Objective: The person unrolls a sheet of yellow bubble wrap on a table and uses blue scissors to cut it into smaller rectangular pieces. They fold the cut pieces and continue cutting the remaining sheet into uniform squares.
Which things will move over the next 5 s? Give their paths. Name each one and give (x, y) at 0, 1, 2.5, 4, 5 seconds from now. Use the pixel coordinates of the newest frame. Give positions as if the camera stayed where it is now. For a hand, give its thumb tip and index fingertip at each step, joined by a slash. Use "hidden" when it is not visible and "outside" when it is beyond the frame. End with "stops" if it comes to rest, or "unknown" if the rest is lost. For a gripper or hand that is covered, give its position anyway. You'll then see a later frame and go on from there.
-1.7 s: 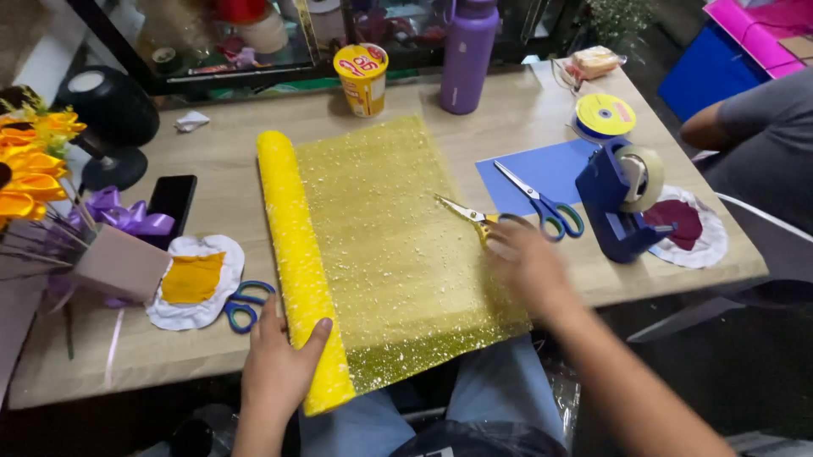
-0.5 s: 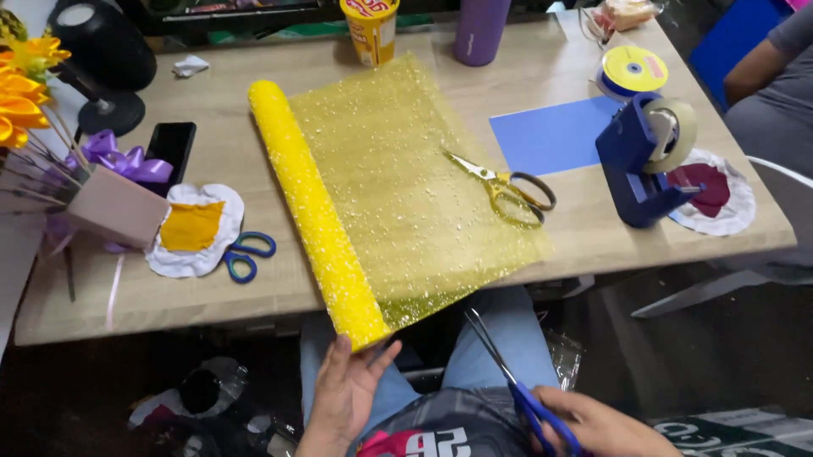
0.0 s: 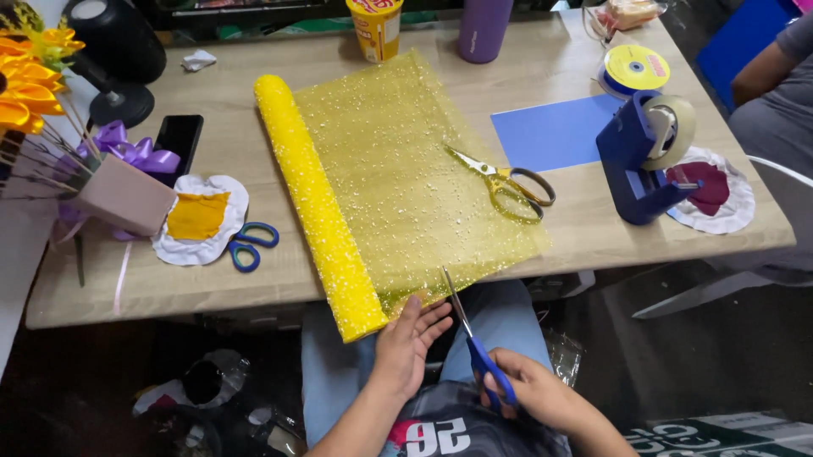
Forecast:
large blue-handled scissors: (475, 344) (475, 326) (468, 305) (440, 260) (429, 236)
left hand: (414, 298)/(426, 297) (421, 295)/(430, 296) (429, 292)/(438, 295) (417, 298)/(436, 313) (416, 299)/(432, 308)
right hand: (482, 376)/(484, 381) (485, 361)/(484, 368) (475, 333)/(479, 346) (442, 286)/(456, 309) (426, 261)/(449, 280)

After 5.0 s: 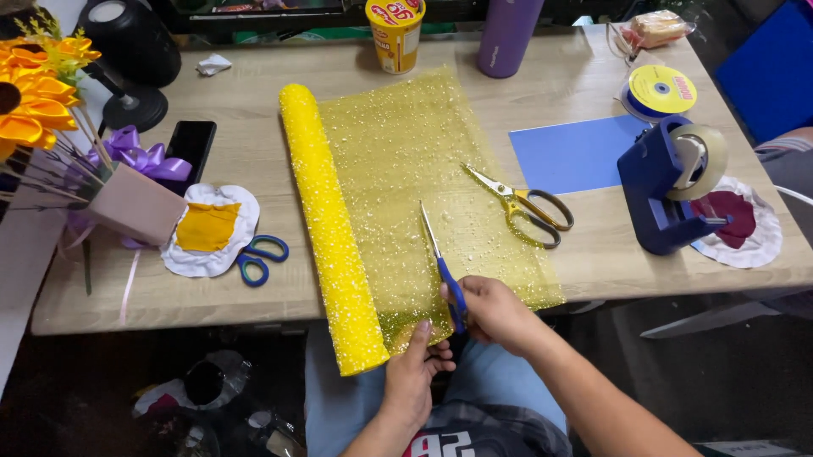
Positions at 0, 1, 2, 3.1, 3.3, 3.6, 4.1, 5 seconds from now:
large blue-handled scissors: (442, 265) (425, 224) (418, 197) (403, 155) (401, 149) (397, 130) (390, 108) (481, 263)
left hand: (425, 324)/(440, 332) (424, 327)/(435, 336) (423, 328)/(434, 338) (422, 331)/(433, 343) (421, 333)/(432, 344) (423, 332)/(436, 349) (423, 329)/(440, 358) (387, 357)/(377, 357)
right hand: (438, 288)/(460, 309) (417, 235)/(440, 259) (410, 206)/(434, 234) (395, 165)/(403, 189) (391, 151)/(406, 183) (391, 133)/(406, 163) (381, 108)/(398, 139) (486, 308)/(490, 314)

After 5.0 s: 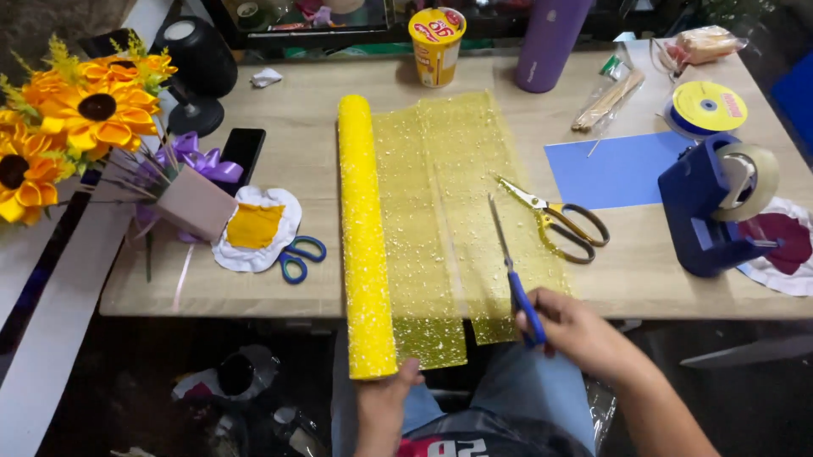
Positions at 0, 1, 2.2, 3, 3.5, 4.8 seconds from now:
yellow speckled wrap roll: (365, 235) (340, 233) (339, 219) (360, 215) (336, 231) (344, 211)
large blue-handled scissors: (513, 275) (466, 333) (464, 319) (440, 214) (443, 215) (465, 390)
left hand: (414, 363)/(404, 363) (369, 346)/(364, 334) (376, 323)/(363, 315) (405, 303)/(358, 289) (354, 323)/(356, 296) (366, 304)/(365, 285)
right hand: (517, 320)/(520, 326) (473, 362)/(481, 377) (470, 357)/(474, 365) (449, 245)/(467, 231) (455, 242)/(470, 230) (478, 430)/(486, 434)

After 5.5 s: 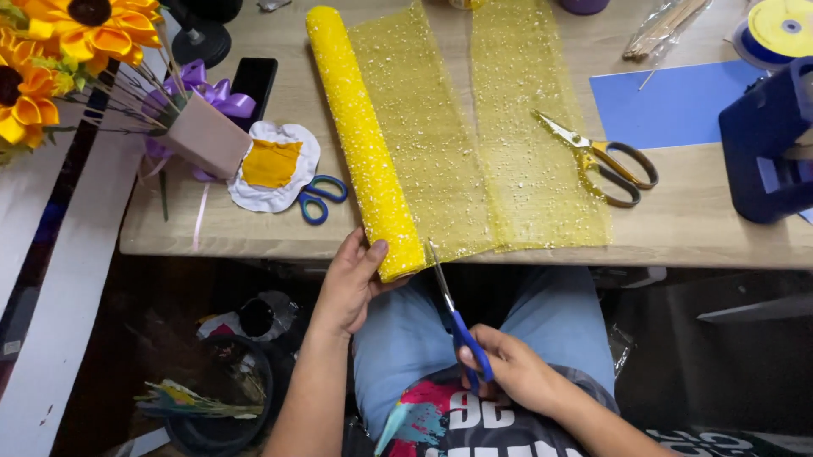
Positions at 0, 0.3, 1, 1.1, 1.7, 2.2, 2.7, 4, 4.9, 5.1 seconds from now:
yellow speckled wrap roll: (362, 143) (362, 145) (364, 144) (364, 145) (368, 153) (372, 162) (363, 166) (372, 181) (378, 195) (382, 199)
large blue-handled scissors: (456, 317) (448, 304) (450, 303) (448, 297) (445, 281) (442, 274) (438, 275) (433, 258) (425, 231) (419, 214)
left hand: (384, 244)/(384, 225) (386, 245)/(386, 226) (386, 245)/(386, 226) (386, 245)/(386, 224) (389, 258)/(387, 233) (394, 270)/(394, 245) (383, 271)/(382, 246) (393, 290)/(389, 263) (397, 306)/(394, 276) (399, 311)/(394, 279)
right hand: (459, 351)/(466, 361) (451, 338)/(459, 349) (452, 336)/(465, 348) (451, 330)/(463, 343) (448, 309)/(456, 325) (442, 300)/(459, 317) (442, 302)/(456, 326) (435, 285)/(448, 301) (425, 252)/(430, 271) (417, 232)/(424, 256)

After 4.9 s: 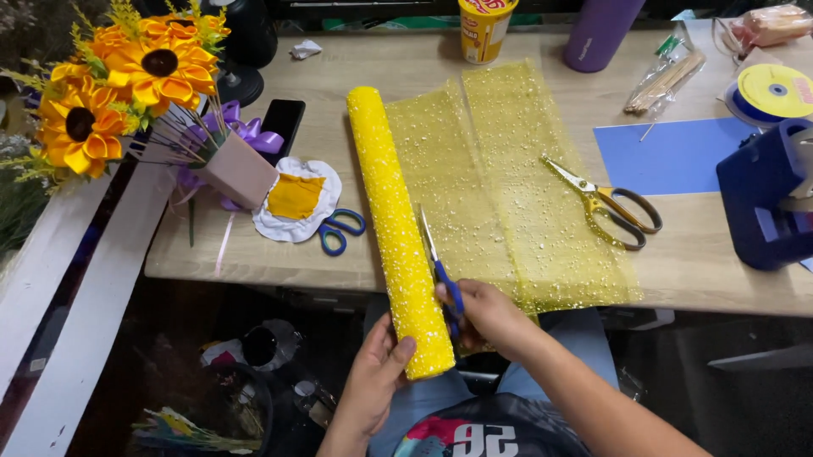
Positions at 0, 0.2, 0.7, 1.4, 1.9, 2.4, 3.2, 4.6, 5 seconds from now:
yellow speckled wrap roll: (396, 231) (400, 235) (402, 240) (403, 246) (401, 248) (400, 250) (401, 255) (395, 260) (350, 179)
large blue-handled scissors: (440, 267) (434, 251) (433, 239) (427, 214) (422, 209) (418, 194) (411, 174) (403, 142) (440, 127)
left hand: (412, 340)/(407, 309) (413, 344)/(407, 313) (415, 351)/(406, 319) (415, 359)/(409, 324) (412, 361)/(408, 326) (411, 362)/(406, 328) (410, 369)/(402, 333) (404, 373)/(393, 340) (352, 296)/(323, 266)
right hand: (439, 287)/(443, 306) (432, 268)/(438, 291) (429, 252)/(438, 274) (420, 223)/(436, 251) (415, 222)/(429, 242) (410, 196)/(425, 234) (403, 174)/(419, 206) (395, 149)/(401, 172) (431, 144)/(443, 161)

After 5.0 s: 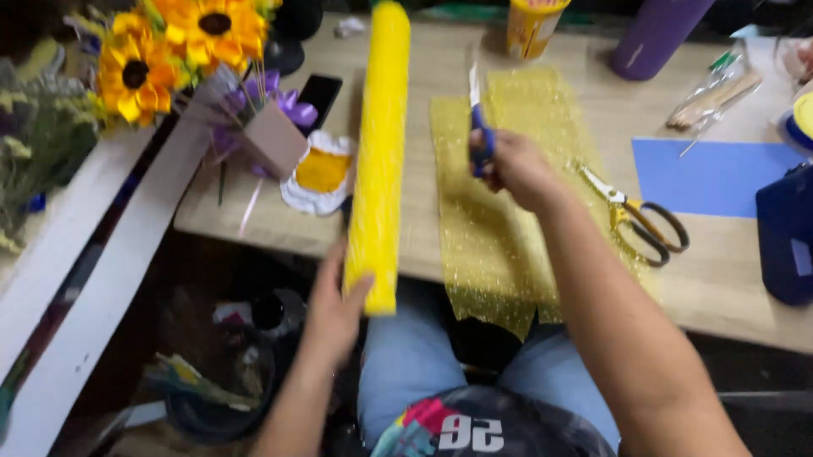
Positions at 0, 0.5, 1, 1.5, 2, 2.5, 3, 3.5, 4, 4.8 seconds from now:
yellow speckled wrap roll: (381, 159) (373, 102) stops
large blue-handled scissors: (478, 118) (706, 216) (710, 244) stops
yellow speckled wrap strip: (565, 190) (565, 190) (565, 190) (570, 189) (575, 167) stops
yellow speckled wrap strip: (480, 222) (480, 222) (480, 222) (455, 200) (466, 219) (470, 195) (470, 184) (474, 180) (474, 182) (472, 190)
left hand: (370, 272)/(345, 240) (361, 178)/(336, 155) (436, 260)/(469, 231) (417, 291)/(439, 253) (439, 278)/(456, 272) (421, 206)/(435, 171) (446, 142)/(436, 146) (446, 140)/(440, 140) (456, 128)/(449, 123) (446, 140)/(445, 126)
right hand: (467, 133)/(475, 153) (716, 254)/(730, 258) (708, 274)/(724, 262) (535, 332)/(522, 274) (532, 314)/(497, 267) (507, 189)/(500, 195) (501, 184)/(507, 200) (499, 185)/(502, 201) (496, 185)/(502, 200) (495, 187)/(499, 192)

